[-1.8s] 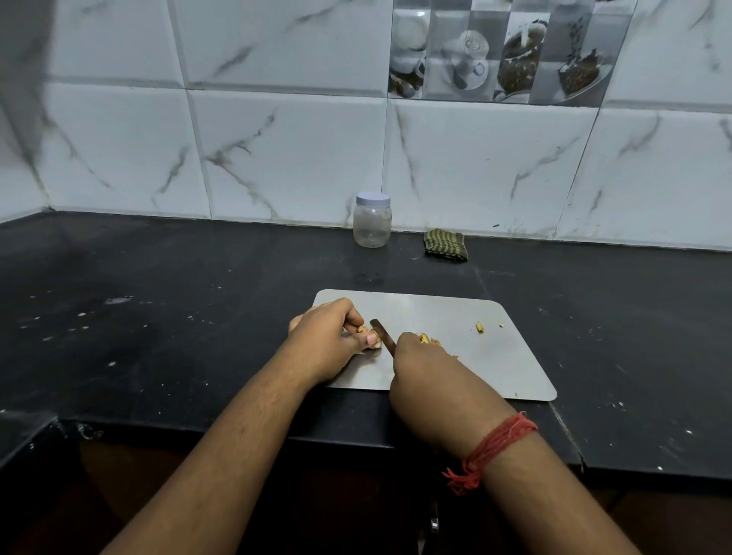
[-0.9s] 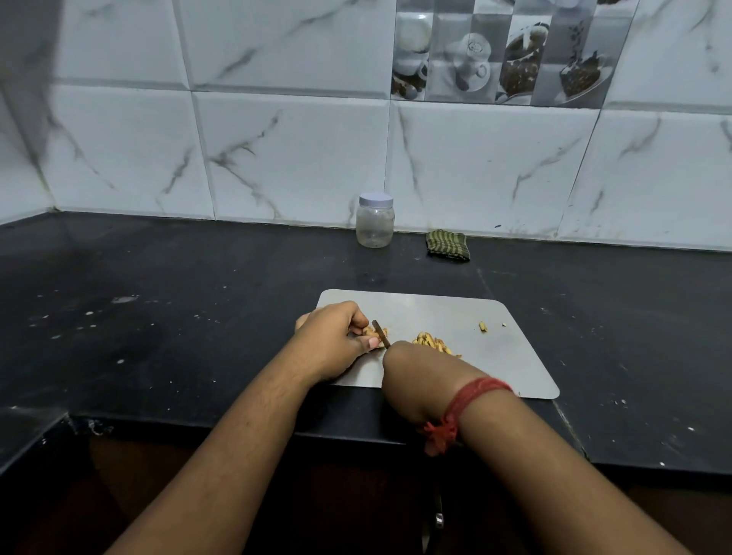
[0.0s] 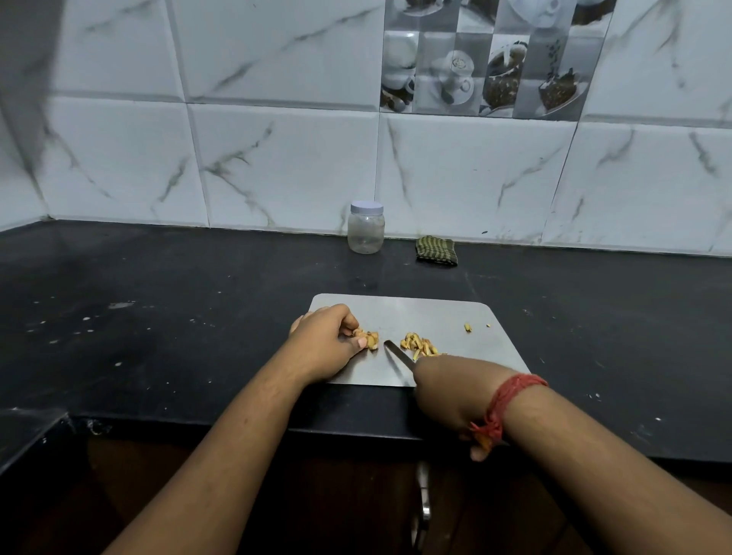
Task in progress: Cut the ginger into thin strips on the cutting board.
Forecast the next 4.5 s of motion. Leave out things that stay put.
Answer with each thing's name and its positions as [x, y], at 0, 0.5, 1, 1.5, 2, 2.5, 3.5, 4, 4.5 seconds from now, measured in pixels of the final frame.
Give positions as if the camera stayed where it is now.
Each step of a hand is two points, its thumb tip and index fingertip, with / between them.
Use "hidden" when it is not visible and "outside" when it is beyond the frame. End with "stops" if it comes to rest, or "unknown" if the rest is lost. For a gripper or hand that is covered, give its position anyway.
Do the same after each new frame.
knife with yellow handle: [408, 362] [402, 353] [394, 342] [424, 361] [415, 357] [402, 359] [385, 348] stops
left hand: [365, 337]/[357, 331] [366, 335]/[360, 330] [364, 333]/[361, 329] [376, 340]/[376, 326] [365, 340]/[374, 329] [381, 337]/[380, 333] [382, 346]/[373, 336] stops
right hand: [419, 393]/[421, 393] [413, 373]/[415, 378] [413, 365]/[412, 373] [442, 377]/[438, 376] [431, 378]/[422, 373] [417, 380]/[409, 371] [401, 378]/[395, 354] unknown

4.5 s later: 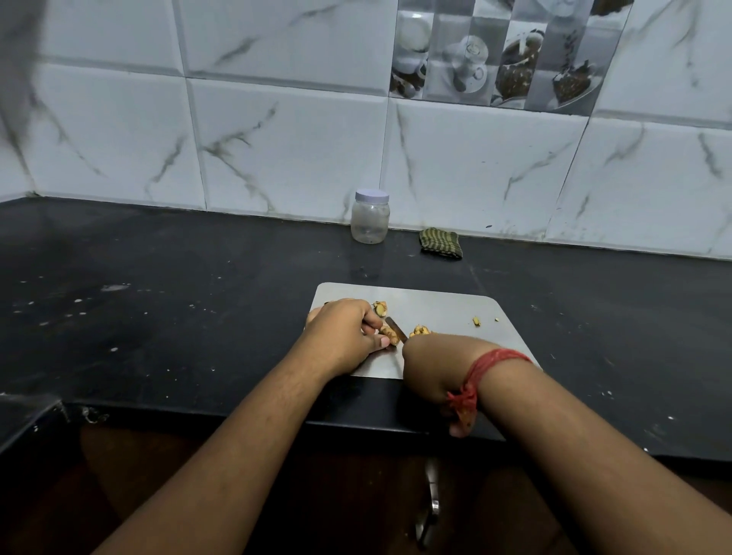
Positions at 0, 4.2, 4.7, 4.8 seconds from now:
right hand: [434, 404]/[438, 390] [428, 372]/[433, 373] [438, 372]/[437, 384] [443, 370]/[445, 386]

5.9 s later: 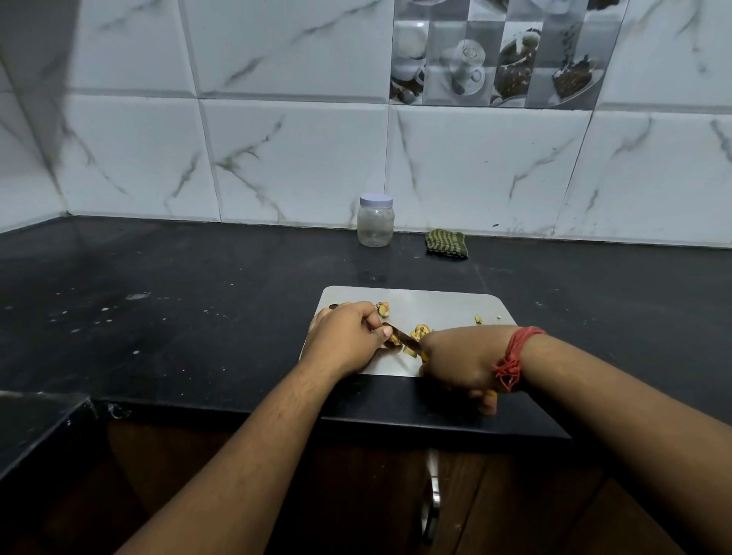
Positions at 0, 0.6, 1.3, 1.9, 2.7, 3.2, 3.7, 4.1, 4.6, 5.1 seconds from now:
knife with yellow handle: [414, 346] [416, 343] [412, 345] [414, 347] [421, 354] [425, 355] [424, 355] [432, 357] [435, 357] [436, 336]
right hand: [440, 370]/[439, 384] [431, 369]/[439, 372] [435, 367]/[436, 377] [428, 372]/[429, 385] [446, 369]/[437, 378] [450, 377]/[444, 391] [454, 381]/[450, 396] [440, 380]/[457, 384] [437, 378]/[449, 384] [448, 352]/[452, 357]

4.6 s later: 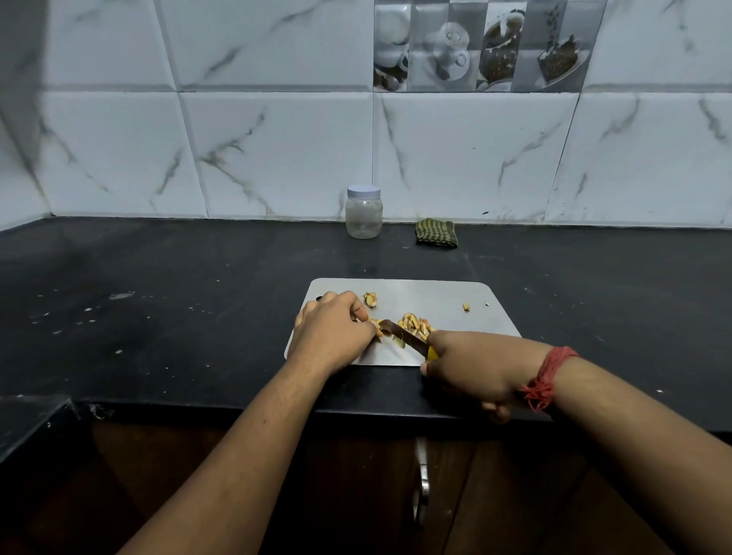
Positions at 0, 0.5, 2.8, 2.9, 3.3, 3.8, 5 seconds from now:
knife with yellow handle: [420, 346] [421, 325] hidden [397, 351] [415, 333] [392, 341] hidden
right hand: [422, 366]/[435, 373] [433, 341]/[437, 346] unknown

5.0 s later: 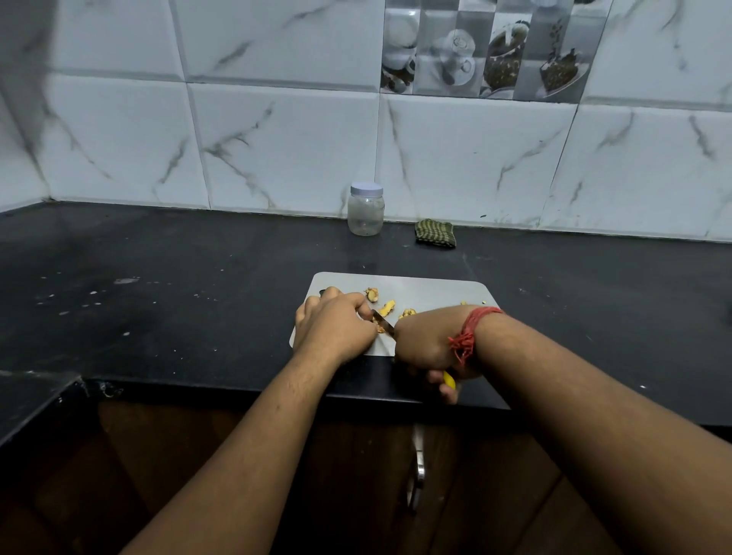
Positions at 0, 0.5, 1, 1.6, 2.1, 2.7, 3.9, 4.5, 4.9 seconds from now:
knife with yellow handle: hidden hidden [398, 335] [409, 348] [454, 321] [477, 262] [474, 266] [405, 343] [398, 342]
main piece of ginger: [380, 327] [382, 327] [381, 330] [382, 332] [385, 327] [400, 328] [398, 326] [377, 327] [376, 327]
left hand: [365, 319]/[372, 319] [367, 317]/[370, 313] [370, 317]/[372, 315] [367, 317]/[374, 314] [380, 316]/[378, 311] [400, 315]/[397, 304] [380, 318]/[377, 314] [378, 319]/[373, 323] [375, 320]/[373, 326]

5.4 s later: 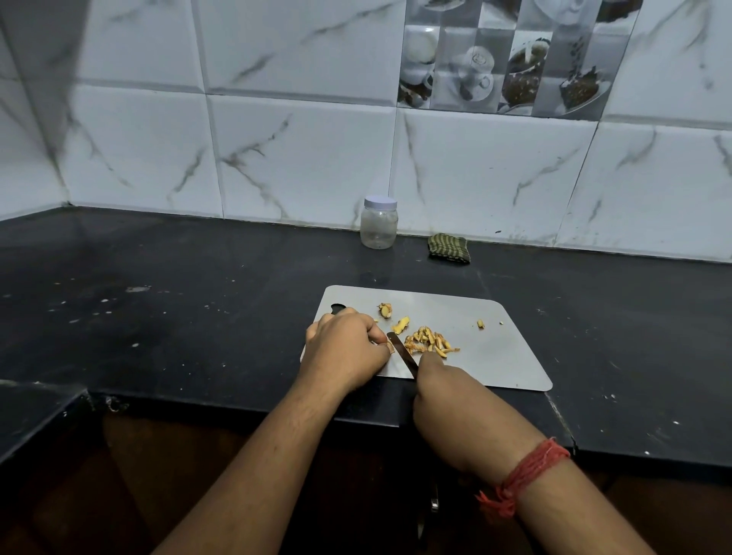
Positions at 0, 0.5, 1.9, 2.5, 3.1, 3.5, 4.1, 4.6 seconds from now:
knife with yellow handle: [411, 363] [405, 359] [498, 276] [484, 286] [470, 293] [450, 330] [421, 347] [405, 341]
long yellow ginger slice: [401, 326] [401, 326] [402, 322] [395, 334] [388, 335] stops
left hand: [383, 339]/[388, 346] [380, 345]/[386, 353] [408, 312]/[402, 313] [395, 319]/[391, 319] [385, 323]/[391, 311] [395, 328]/[392, 312] [392, 332]/[385, 327] [394, 332]/[385, 329]
right hand: [425, 387]/[418, 380] [420, 403]/[418, 373] [491, 290]/[485, 297] [476, 296]/[477, 306] [470, 309]/[461, 297] [450, 346]/[445, 328] [438, 365]/[429, 359] [423, 366]/[413, 351]

